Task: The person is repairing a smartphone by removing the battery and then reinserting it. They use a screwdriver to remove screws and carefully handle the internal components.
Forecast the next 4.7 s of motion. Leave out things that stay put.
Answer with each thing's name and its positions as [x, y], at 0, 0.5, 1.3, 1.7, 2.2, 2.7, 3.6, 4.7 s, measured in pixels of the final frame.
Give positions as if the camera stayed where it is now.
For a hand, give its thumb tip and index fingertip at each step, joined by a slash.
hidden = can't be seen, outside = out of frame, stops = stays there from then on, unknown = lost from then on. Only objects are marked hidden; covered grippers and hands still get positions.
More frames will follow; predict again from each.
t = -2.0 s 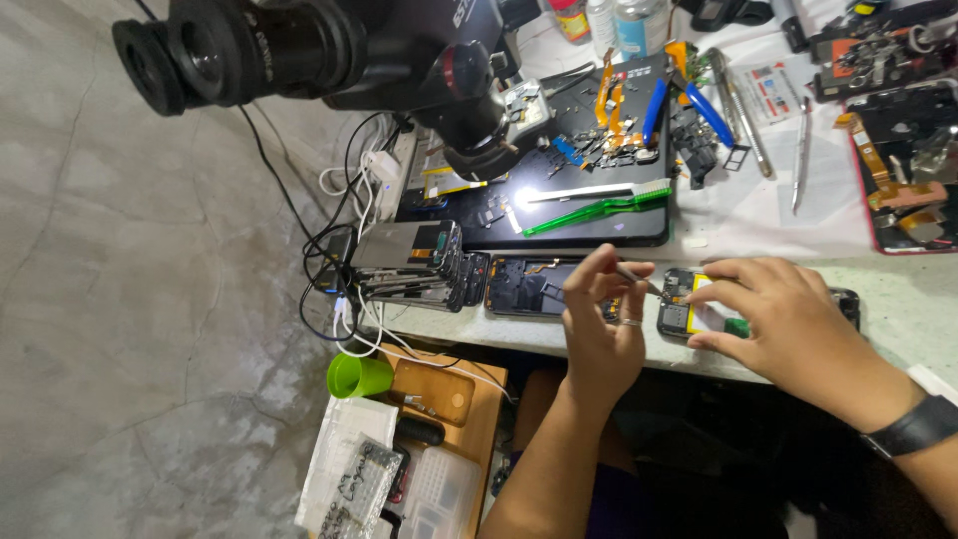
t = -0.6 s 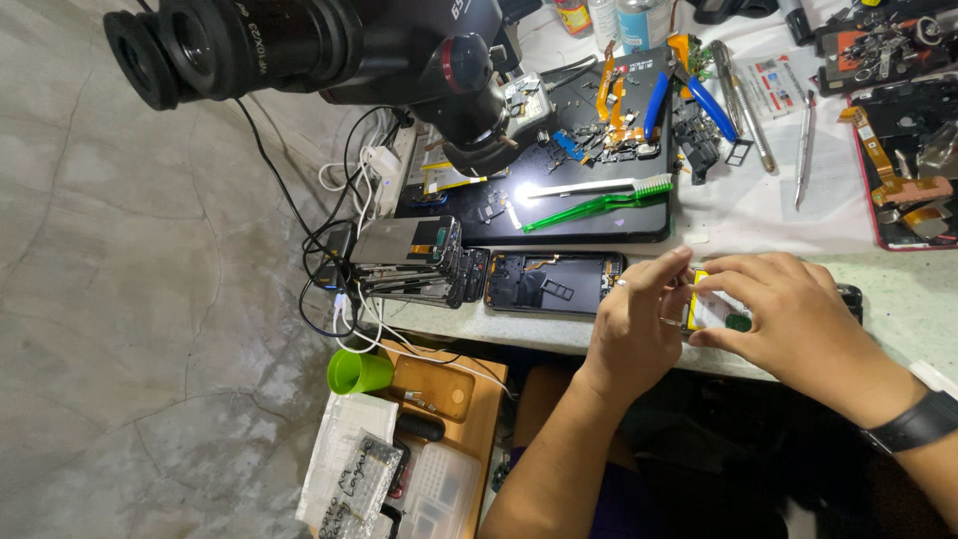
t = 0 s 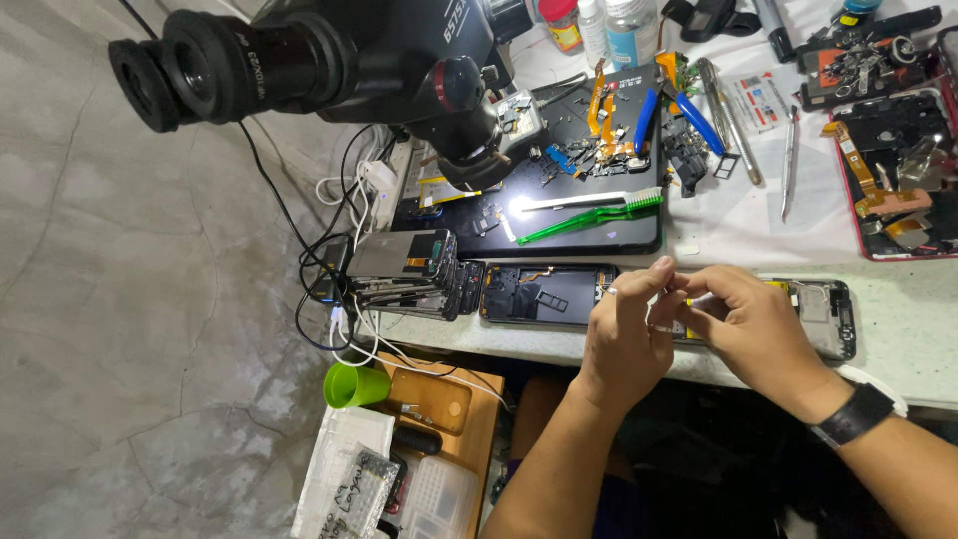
precision screwdriver with red cap: [668, 290] [685, 286] [674, 287] [673, 287] [672, 287] [669, 287] [656, 278] [637, 278]
left hand: [675, 289]/[667, 258] [688, 280]/[689, 252] [692, 282]/[680, 250] [691, 296]/[698, 266] [688, 286]/[670, 256] [688, 279]/[674, 252] [674, 276]/[640, 247] [625, 273]/[589, 247]
right hand: [676, 307]/[678, 284] [678, 304]/[685, 289] [686, 313]/[684, 281] [685, 317]/[689, 275] [684, 305]/[684, 288] [710, 308]/[691, 268] [702, 320]/[695, 301] [711, 316]/[697, 292]

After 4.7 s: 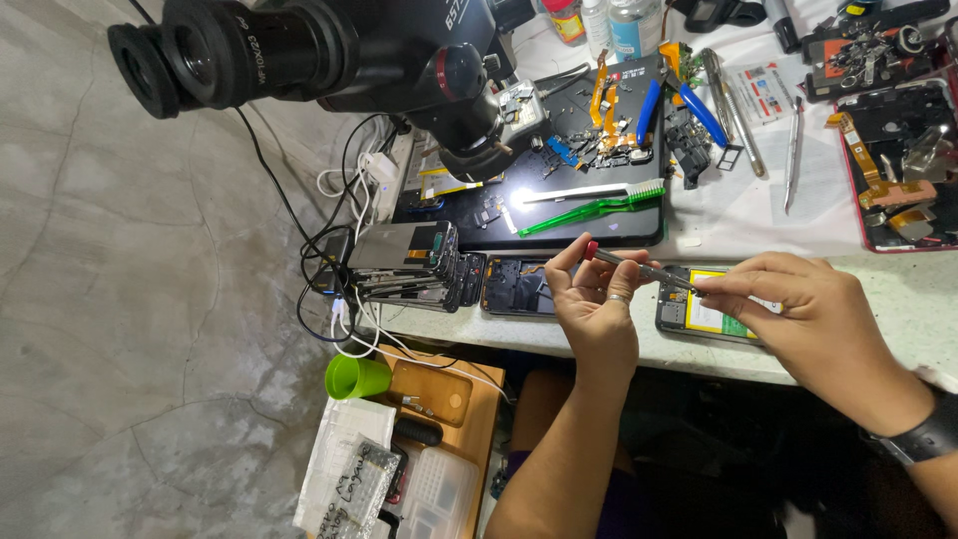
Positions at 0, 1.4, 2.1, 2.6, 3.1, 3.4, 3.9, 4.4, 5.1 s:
precision screwdriver with red cap: [641, 269] [662, 277] [663, 276] [663, 275] [675, 275] [682, 275] [677, 275] [673, 276] [667, 277]
left hand: [629, 264]/[593, 238] [657, 277]/[658, 243] [675, 280]/[691, 253] [671, 268]/[669, 238] [683, 273]/[692, 245] [677, 275]/[687, 238] [679, 275]/[681, 238] [683, 272]/[688, 240] [673, 276]/[665, 241]
right hand: [715, 308]/[701, 283] [696, 323]/[685, 299] [671, 303]/[675, 283] [679, 300]/[677, 280] [687, 296]/[690, 267] [682, 298]/[682, 274] [687, 304]/[684, 280] [687, 300]/[684, 273] [687, 325]/[680, 287]

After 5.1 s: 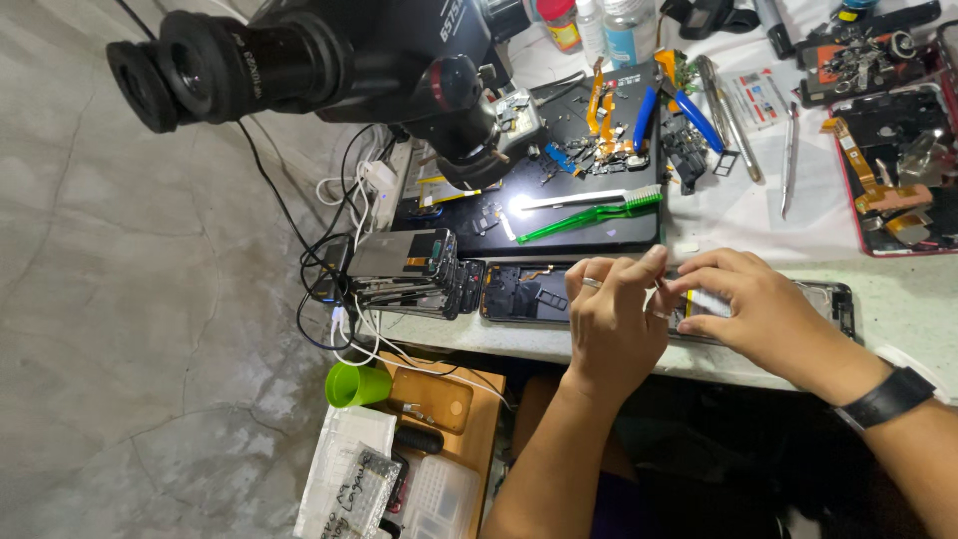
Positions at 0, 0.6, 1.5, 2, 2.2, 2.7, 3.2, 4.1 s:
precision screwdriver with red cap: [662, 283] [654, 281] [630, 275] [655, 283] [658, 285] [622, 286] [634, 290] [639, 288]
left hand: [667, 282]/[658, 247] [670, 278]/[647, 243] [629, 277]/[587, 241] [645, 293]/[614, 244] [652, 287]/[615, 246] [622, 282]/[585, 256] [637, 285]/[625, 261] [636, 288]/[628, 258]
right hand: [683, 330]/[675, 292] [680, 327]/[671, 291] [707, 293]/[701, 288] [715, 308]/[704, 295] [714, 307]/[709, 299] [704, 327]/[688, 287] [683, 347]/[678, 311] [682, 348]/[676, 309]

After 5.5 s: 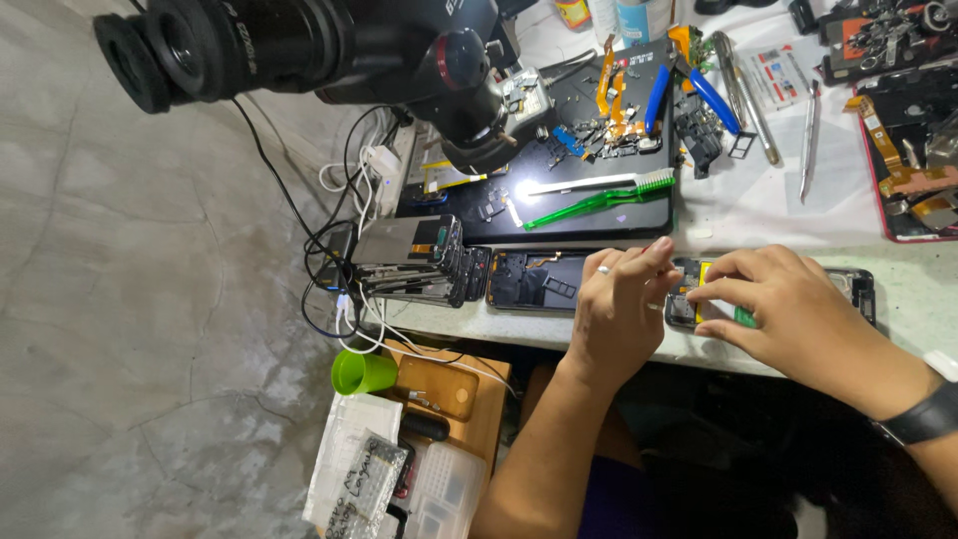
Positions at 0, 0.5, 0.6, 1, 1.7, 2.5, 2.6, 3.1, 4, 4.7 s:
left hand: [673, 269]/[666, 240] [669, 284]/[698, 249] [667, 282]/[698, 245] [661, 269]/[676, 228] [676, 271]/[677, 235] [680, 264]/[669, 228] [670, 273]/[667, 230] [680, 271]/[651, 226] stops
right hand: [696, 335]/[693, 296] [684, 295]/[683, 273] [685, 300]/[683, 277] [693, 286]/[674, 274] stops

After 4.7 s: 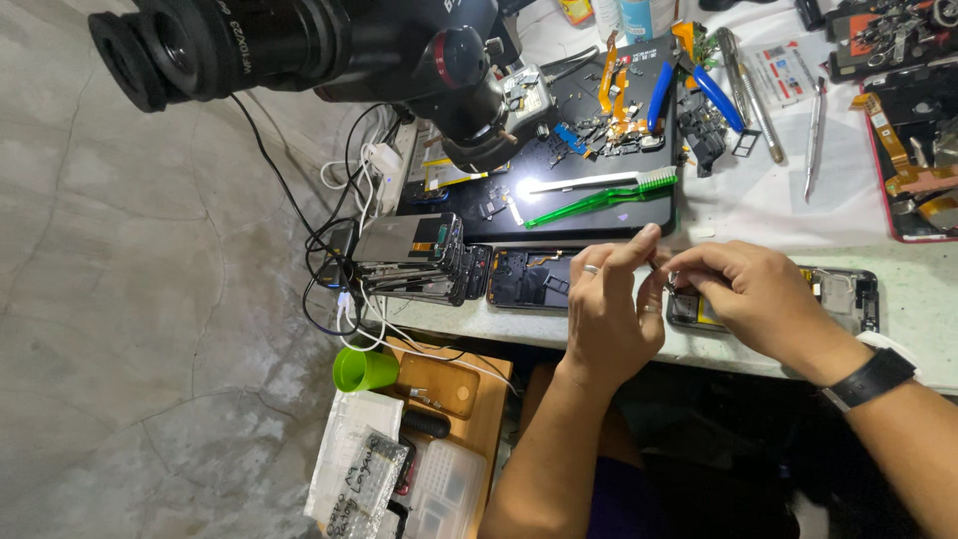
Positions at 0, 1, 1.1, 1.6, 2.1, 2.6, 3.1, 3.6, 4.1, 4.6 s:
precision screwdriver with red cap: [657, 269] [642, 269] [643, 270] [603, 268] [559, 279] [544, 283] [570, 291] [582, 293] [588, 290] [626, 299]
left hand: [664, 269]/[650, 225] [631, 256]/[603, 225] [637, 259]/[607, 226] [603, 267]/[566, 234] [564, 283]/[514, 262] [542, 285]/[496, 268] [560, 292]/[514, 275] [574, 295]/[532, 273] [583, 291]/[539, 269] [631, 299]/[602, 280]
right hand: [692, 280]/[673, 268] [686, 278]/[677, 274] [688, 278]/[678, 272] [677, 280]/[667, 267] [667, 282]/[670, 289] [677, 280]/[678, 287] [745, 200]/[749, 197] unknown

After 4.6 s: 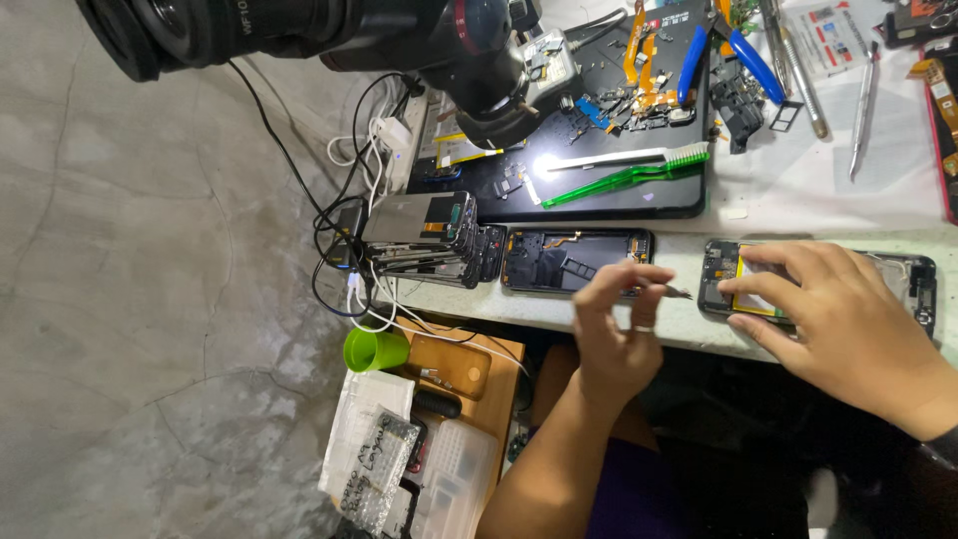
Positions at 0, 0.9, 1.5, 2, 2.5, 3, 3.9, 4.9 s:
precision screwdriver with red cap: [653, 287] [707, 282] [709, 257] [713, 272] hidden hidden hidden [712, 276]
left hand: [657, 288]/[627, 268] [700, 288]/[702, 263] [708, 267]/[713, 223] [721, 271]/[721, 233] [718, 267]/[726, 234] [719, 271]/[722, 235] [728, 280]/[745, 243] [724, 276]/[708, 242]
right hand: [740, 326]/[732, 288] [738, 324]/[735, 286] [721, 314]/[721, 283] [718, 307]/[722, 285] [720, 303]/[720, 282] [718, 303]/[724, 284] [721, 304]/[723, 276] [727, 308]/[720, 289]

